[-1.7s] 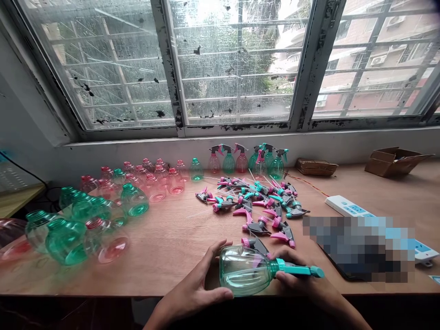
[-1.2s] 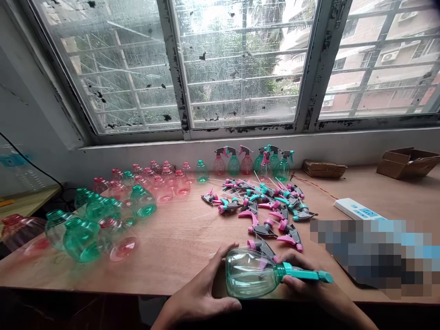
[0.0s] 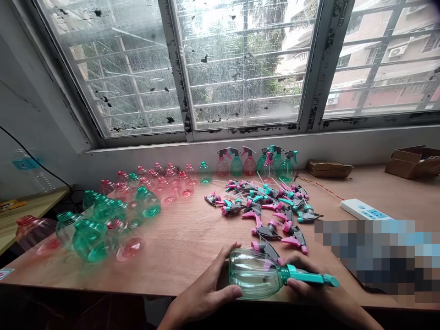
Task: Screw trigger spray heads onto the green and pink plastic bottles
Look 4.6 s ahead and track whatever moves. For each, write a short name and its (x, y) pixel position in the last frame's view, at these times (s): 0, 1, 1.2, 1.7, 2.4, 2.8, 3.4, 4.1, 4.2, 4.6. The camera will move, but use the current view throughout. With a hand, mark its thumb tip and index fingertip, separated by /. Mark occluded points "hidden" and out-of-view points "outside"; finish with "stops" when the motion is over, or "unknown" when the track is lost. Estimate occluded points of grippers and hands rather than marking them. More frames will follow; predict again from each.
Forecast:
left hand: (242, 294)/(237, 245) (237, 282)/(237, 244) (241, 291)/(237, 244) (236, 286)/(238, 244) (243, 303)/(237, 245) (239, 291)/(237, 245) (243, 306)/(237, 244) (240, 287)/(236, 244) (242, 294)/(236, 244) (244, 304)/(238, 244)

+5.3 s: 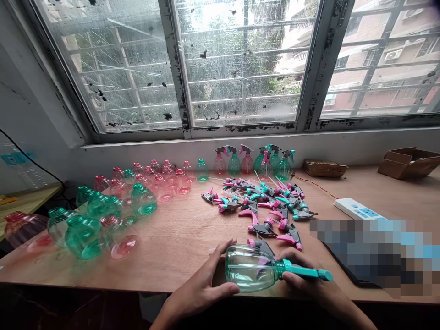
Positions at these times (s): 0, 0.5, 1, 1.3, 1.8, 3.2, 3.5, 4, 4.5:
left hand: (238, 291)/(234, 241) (240, 301)/(234, 241) (237, 289)/(233, 241) (238, 296)/(233, 240) (239, 299)/(232, 240) (237, 281)/(235, 242) (236, 281)/(234, 242) (239, 287)/(236, 241) (238, 290)/(235, 242)
right hand: (282, 273)/(277, 265) (282, 274)/(277, 266) (283, 276)/(278, 267) (282, 273)/(277, 265) (282, 274)/(277, 265) (283, 276)/(277, 266) (283, 277)/(278, 269) (285, 278)/(279, 270) (286, 282)/(279, 271)

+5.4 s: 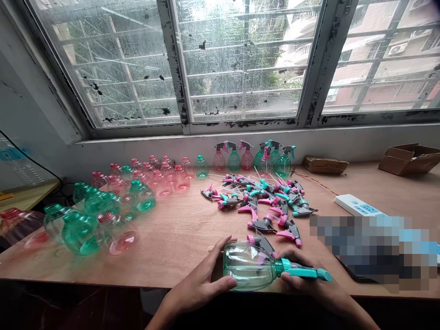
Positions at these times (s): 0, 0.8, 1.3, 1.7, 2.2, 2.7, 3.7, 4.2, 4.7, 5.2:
left hand: (235, 283)/(231, 238) (239, 294)/(233, 237) (238, 287)/(233, 237) (238, 296)/(233, 237) (235, 282)/(232, 237) (239, 295)/(233, 237) (238, 295)/(232, 237) (238, 296)/(233, 237) (238, 298)/(233, 237) (237, 286)/(231, 236)

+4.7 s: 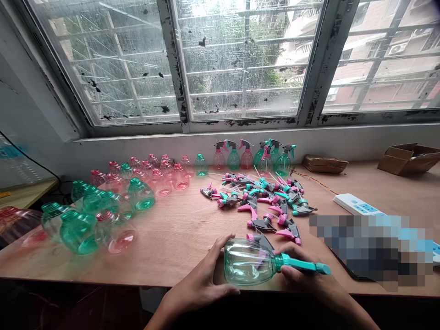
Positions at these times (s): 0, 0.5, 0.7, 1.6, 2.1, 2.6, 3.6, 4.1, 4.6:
left hand: (238, 297)/(233, 236) (236, 284)/(231, 235) (238, 294)/(232, 235) (236, 284)/(232, 235) (239, 297)/(233, 235) (239, 294)/(233, 236) (237, 285)/(233, 235) (238, 294)/(233, 235) (239, 293)/(233, 235)

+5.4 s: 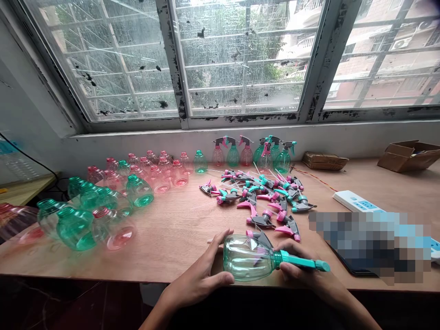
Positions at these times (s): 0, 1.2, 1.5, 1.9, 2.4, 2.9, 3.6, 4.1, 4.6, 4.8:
left hand: (236, 280)/(231, 231) (235, 276)/(231, 231) (237, 285)/(233, 233) (239, 288)/(233, 234) (236, 280)/(232, 233) (236, 291)/(233, 235) (237, 293)/(234, 232) (235, 284)/(230, 232) (236, 282)/(231, 232) (237, 288)/(232, 232)
right hand: (278, 263)/(275, 258) (280, 262)/(276, 257) (280, 259)/(277, 256) (279, 254)/(279, 254) (279, 257)/(279, 260) (280, 256)/(286, 276) (282, 254)/(282, 269) (280, 261)/(281, 270) (280, 261)/(278, 262) (279, 263)/(274, 256)

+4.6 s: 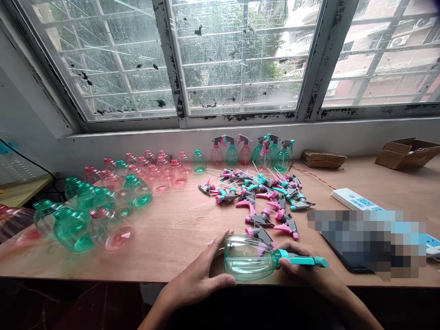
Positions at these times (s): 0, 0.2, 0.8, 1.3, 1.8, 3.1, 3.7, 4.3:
teal and grey trigger spray head: (300, 259) (299, 259) (299, 258) (299, 254) (301, 253) (306, 248) (307, 252) (306, 246)
left hand: (234, 281)/(230, 231) (236, 287)/(230, 231) (232, 271)/(229, 232) (235, 288)/(230, 233) (234, 293)/(230, 233) (245, 289)/(233, 235) (243, 293)/(232, 235) (237, 278)/(243, 250)
right hand: (278, 259)/(277, 261) (278, 261)/(273, 255) (278, 261)/(275, 258) (280, 255)/(280, 268) (280, 253)/(281, 271) (288, 248)/(286, 261) (287, 252)/(287, 265) (287, 245)/(289, 263)

